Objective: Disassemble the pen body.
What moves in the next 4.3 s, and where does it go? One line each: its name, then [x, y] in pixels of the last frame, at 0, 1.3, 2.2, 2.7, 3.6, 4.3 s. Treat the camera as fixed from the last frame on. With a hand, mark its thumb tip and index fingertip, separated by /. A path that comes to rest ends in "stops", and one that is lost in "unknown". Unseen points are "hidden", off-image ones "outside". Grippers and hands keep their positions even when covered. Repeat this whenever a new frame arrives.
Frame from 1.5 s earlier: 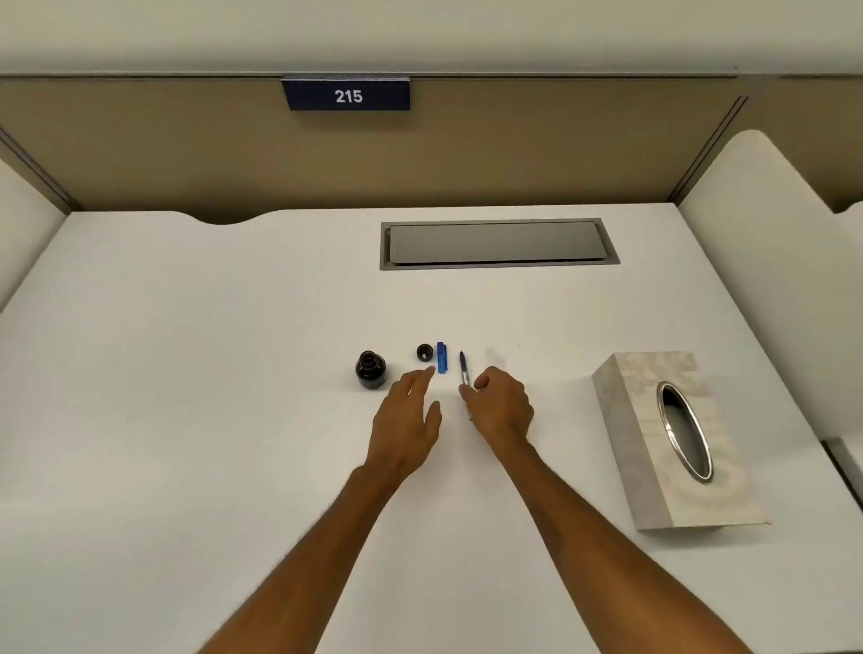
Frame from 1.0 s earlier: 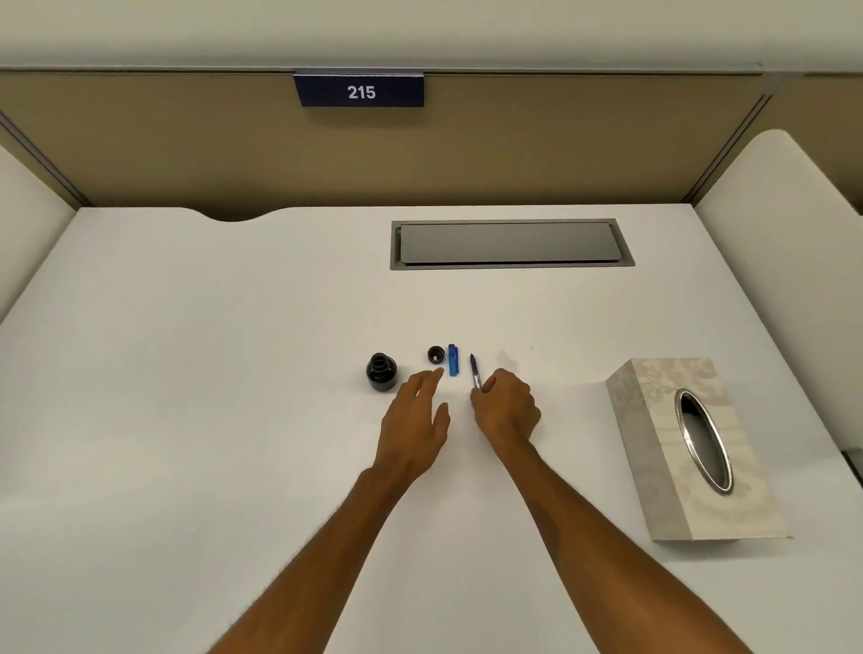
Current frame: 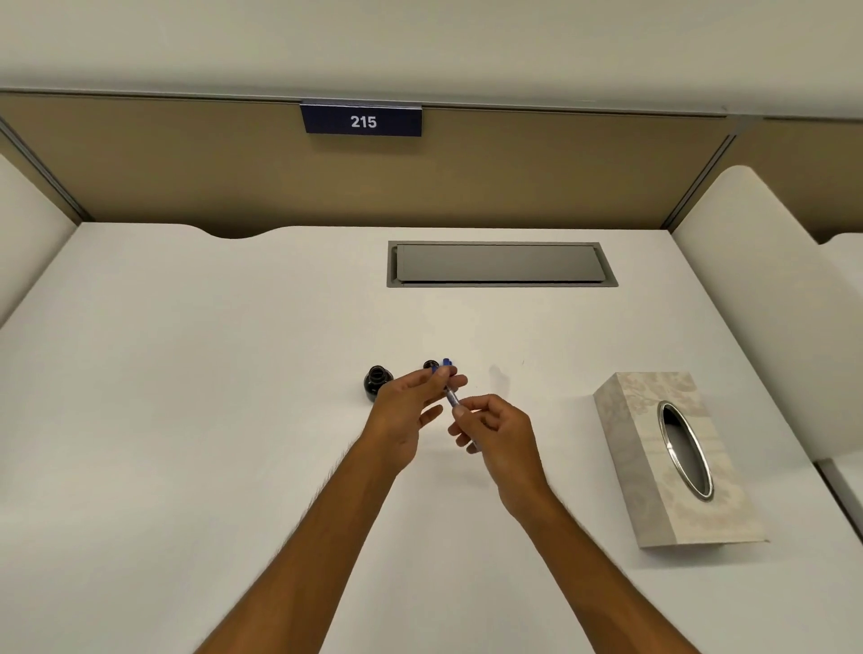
blue pen nib section with red-tipped converter: [446, 387] [443, 371] [435, 368] stops
silvery-blue pen barrel: [462, 421] [466, 399] [463, 401] stops
left hand: [443, 370]/[454, 372] [438, 359]/[442, 367] [425, 351]/[432, 359] [427, 349]/[437, 357] [424, 347]/[433, 354] [422, 347]/[429, 354]
right hand: [459, 408]/[455, 412] [454, 399]/[463, 391] [475, 390]/[455, 404] [463, 400]/[466, 395] [469, 391]/[447, 407] [465, 400]/[452, 405]

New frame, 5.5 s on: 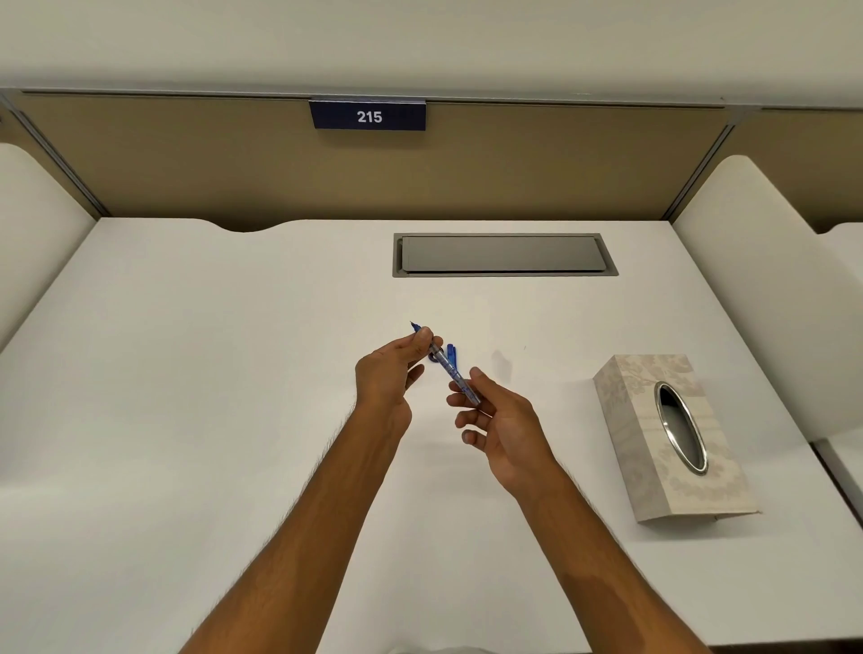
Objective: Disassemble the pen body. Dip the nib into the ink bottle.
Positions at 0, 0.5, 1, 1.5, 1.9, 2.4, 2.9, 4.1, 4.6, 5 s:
blue pen nib section with red-tipped converter: [436, 351] [437, 354] [437, 356] [431, 355] [433, 346] [433, 356] [434, 362] [417, 352] [408, 331] [391, 336]
silvery-blue pen barrel: [464, 387] [458, 384] [460, 388] [457, 392] [475, 398] [488, 384] [470, 380] hidden [469, 386] [469, 386]
left hand: [424, 331]/[429, 339] [425, 334]/[430, 342] [427, 338]/[431, 346] [420, 335]/[427, 345] [418, 323]/[421, 329] [419, 331]/[420, 336] [423, 339]/[419, 343] [403, 337]/[397, 344] [361, 331]/[359, 338] [371, 357]/[358, 345]
right hand: [471, 374]/[451, 385] [454, 394]/[459, 382] [465, 392]/[454, 392] [459, 405]/[458, 396] [483, 415]/[476, 403] [483, 391]/[488, 386] [471, 388]/[476, 388] [457, 368]/[452, 374] [442, 336]/[442, 338] [415, 328]/[415, 326]

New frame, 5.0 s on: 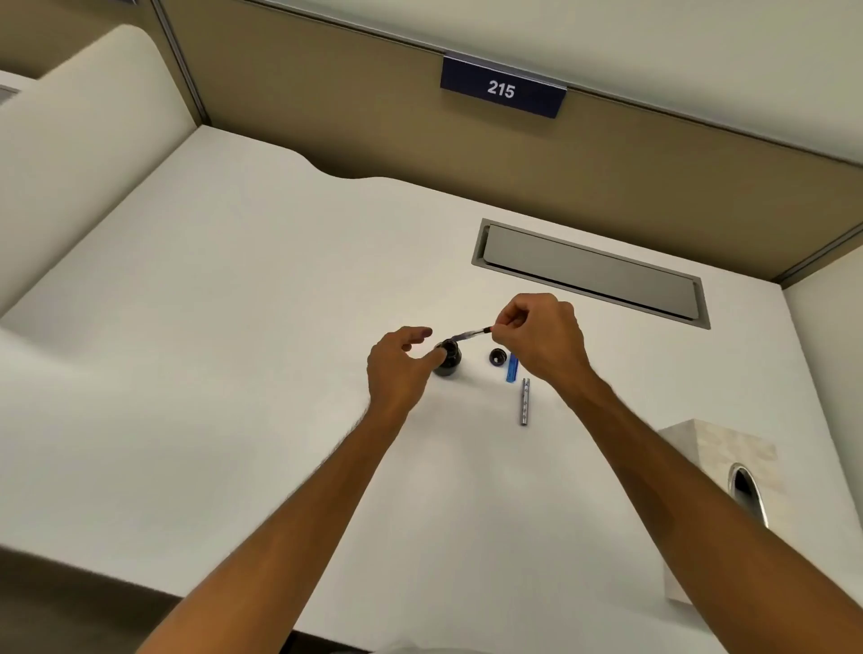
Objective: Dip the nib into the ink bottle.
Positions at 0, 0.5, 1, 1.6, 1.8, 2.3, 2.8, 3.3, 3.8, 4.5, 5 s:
blue pen nib section with red-tipped converter: [472, 333] [457, 337] stops
left hand: [444, 348]/[432, 331] [455, 348]/[446, 327] [456, 340]/[447, 332] stops
right hand: [499, 331]/[500, 330] [472, 331]/[475, 327] [465, 328]/[470, 325] [464, 319]/[473, 323] [469, 320]/[474, 324] [466, 316]/[477, 325] [468, 320]/[471, 316] [468, 317]/[478, 327] stops

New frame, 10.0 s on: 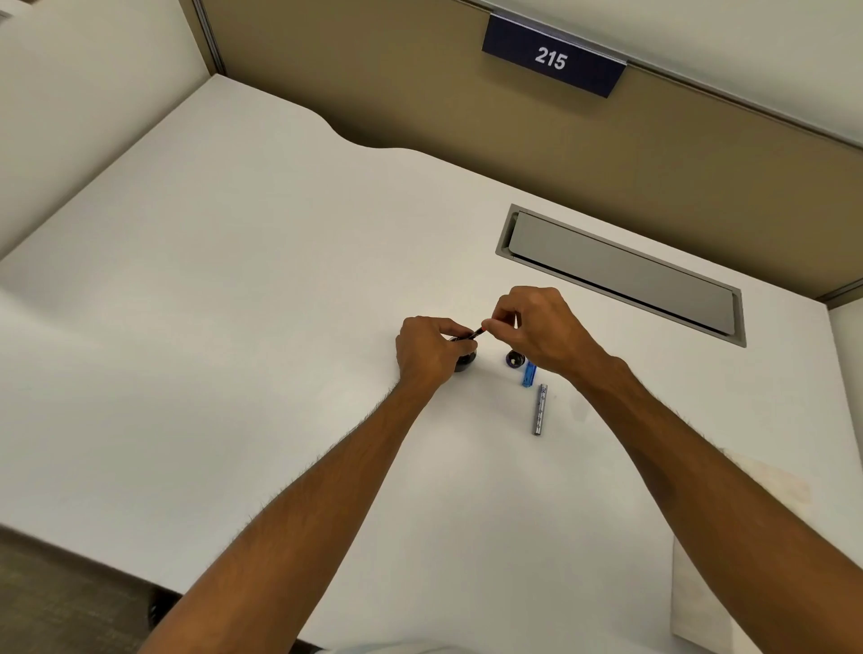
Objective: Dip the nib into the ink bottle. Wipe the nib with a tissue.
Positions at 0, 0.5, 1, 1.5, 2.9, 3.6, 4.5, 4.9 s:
blue pen nib section with red-tipped converter: [473, 334] [474, 334] [473, 334] [474, 334] [481, 335] [547, 336] [661, 454] [730, 516]
left hand: [474, 343]/[469, 334] [472, 342]/[467, 334] [474, 341]/[468, 334] [474, 341]/[467, 331] [469, 355]/[450, 313] [501, 345]/[505, 343] [659, 439]/[662, 438] [732, 495]/[749, 505]
right hand: [487, 319]/[497, 323] [487, 321]/[488, 316] [485, 317]/[495, 318] [485, 320]/[493, 318] [501, 316]/[508, 316] [585, 366]/[580, 362] [662, 507]/[657, 507] [792, 575]/[800, 572]

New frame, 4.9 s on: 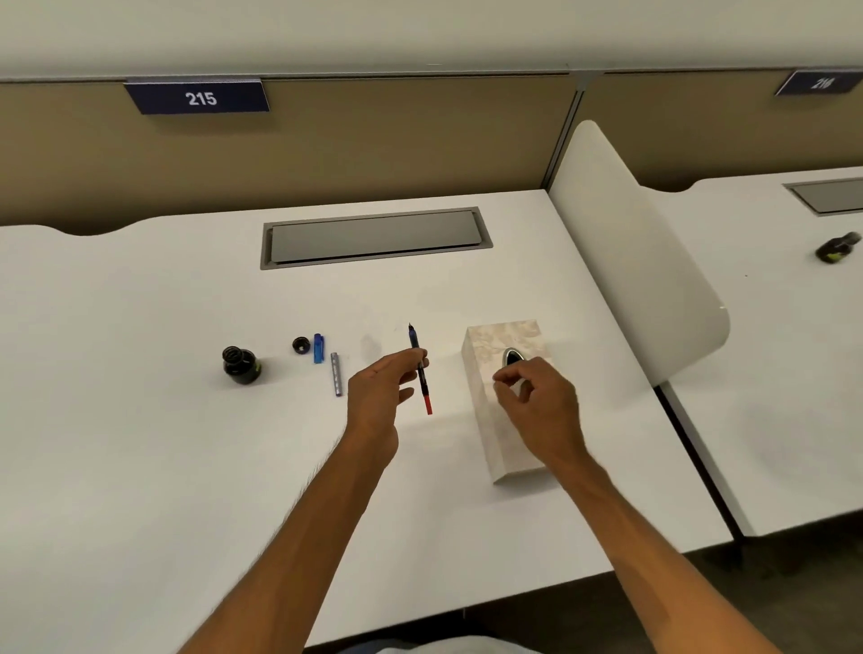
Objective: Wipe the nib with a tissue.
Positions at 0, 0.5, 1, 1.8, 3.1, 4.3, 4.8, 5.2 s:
blue pen nib section with red-tipped converter: [421, 369] [458, 392] [461, 388] [470, 384] [447, 373] [380, 380] [368, 378] [366, 381]
white tissue: hidden hidden hidden hidden [455, 316] [366, 328] [359, 323] [358, 323]
left hand: [418, 355]/[426, 355] [454, 377]/[462, 378] [458, 376]/[466, 377] [466, 370]/[472, 370] [449, 354]/[450, 349] [383, 358]/[386, 358] [373, 350]/[376, 357] [373, 353]/[376, 361]
right hand: [499, 387]/[498, 382] [528, 402]/[517, 389] [524, 394]/[524, 391] [523, 376]/[528, 386] [459, 335]/[461, 324] [383, 336]/[382, 339] [378, 328]/[374, 333] [372, 331]/[375, 334]

